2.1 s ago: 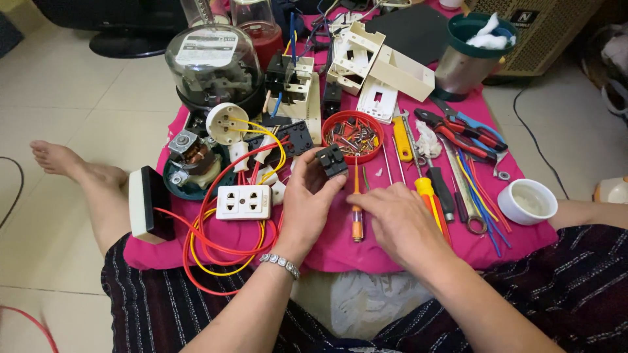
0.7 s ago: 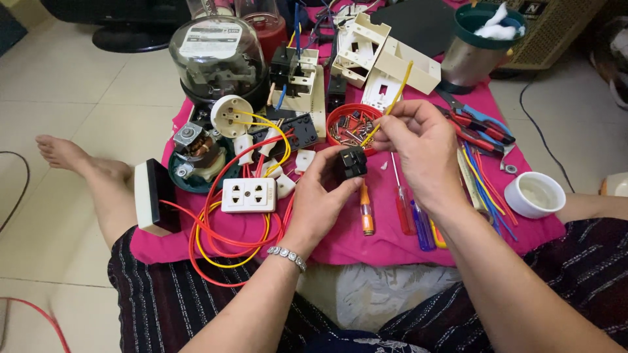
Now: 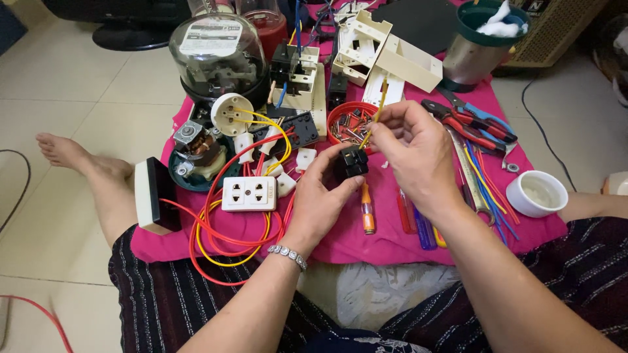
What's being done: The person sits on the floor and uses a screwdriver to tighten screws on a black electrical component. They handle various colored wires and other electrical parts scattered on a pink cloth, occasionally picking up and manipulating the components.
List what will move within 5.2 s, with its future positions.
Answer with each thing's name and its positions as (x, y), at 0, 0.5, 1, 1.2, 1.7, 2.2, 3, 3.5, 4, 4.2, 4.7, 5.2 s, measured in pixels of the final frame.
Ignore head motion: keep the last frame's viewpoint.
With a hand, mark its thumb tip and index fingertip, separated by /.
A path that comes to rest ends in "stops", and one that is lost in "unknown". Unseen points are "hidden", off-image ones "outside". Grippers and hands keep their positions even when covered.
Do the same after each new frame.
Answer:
black electrical component: (352, 163) (354, 165) (350, 164) (349, 162) (351, 172) (353, 176) stops
short yellow wire: (378, 114) (365, 118) (358, 114) (356, 113) (354, 110) (350, 112) (345, 111) stops
long red-handled screwdriver: (403, 205) (403, 205) (403, 205) (403, 205) (403, 205) (403, 205) (403, 205) (435, 183) (473, 224) (467, 225) (459, 223) (457, 223)
left hand: (366, 184)/(354, 144) (367, 184)/(356, 142) (368, 181)/(356, 142) (365, 176)/(352, 141) (339, 146)/(351, 141) (356, 151)/(356, 144) (354, 149)/(354, 144) stops
right hand: (377, 129)/(380, 118) (367, 134)/(368, 127) (363, 135)/(361, 129) (363, 132)/(360, 126) (358, 130)/(357, 123) (355, 132)/(351, 125) (399, 197)/(413, 191) (433, 183)/(426, 190) (469, 252)/(461, 237) (458, 250)/(453, 232) (453, 251)/(447, 230) (451, 256)/(444, 224)

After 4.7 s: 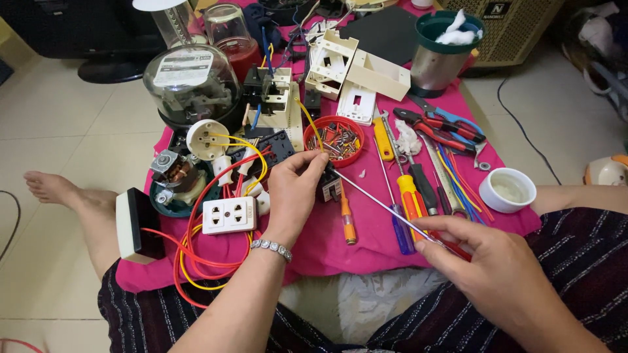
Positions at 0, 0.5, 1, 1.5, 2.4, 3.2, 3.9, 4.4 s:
short yellow wire: (312, 125) (312, 125) (315, 125) (321, 127) (328, 131) (330, 133) stops
long red-handled screwdriver: (408, 224) (406, 224) (410, 234) (413, 236) (409, 229) (409, 237) (410, 236) (410, 244)
right hand: (424, 251)/(419, 232) (423, 256)/(415, 226) (428, 234)/(412, 250) (436, 228)/(423, 248) (438, 238)/(423, 246) (433, 252)/(426, 252) (422, 261)/(423, 248) (436, 240)/(423, 277)

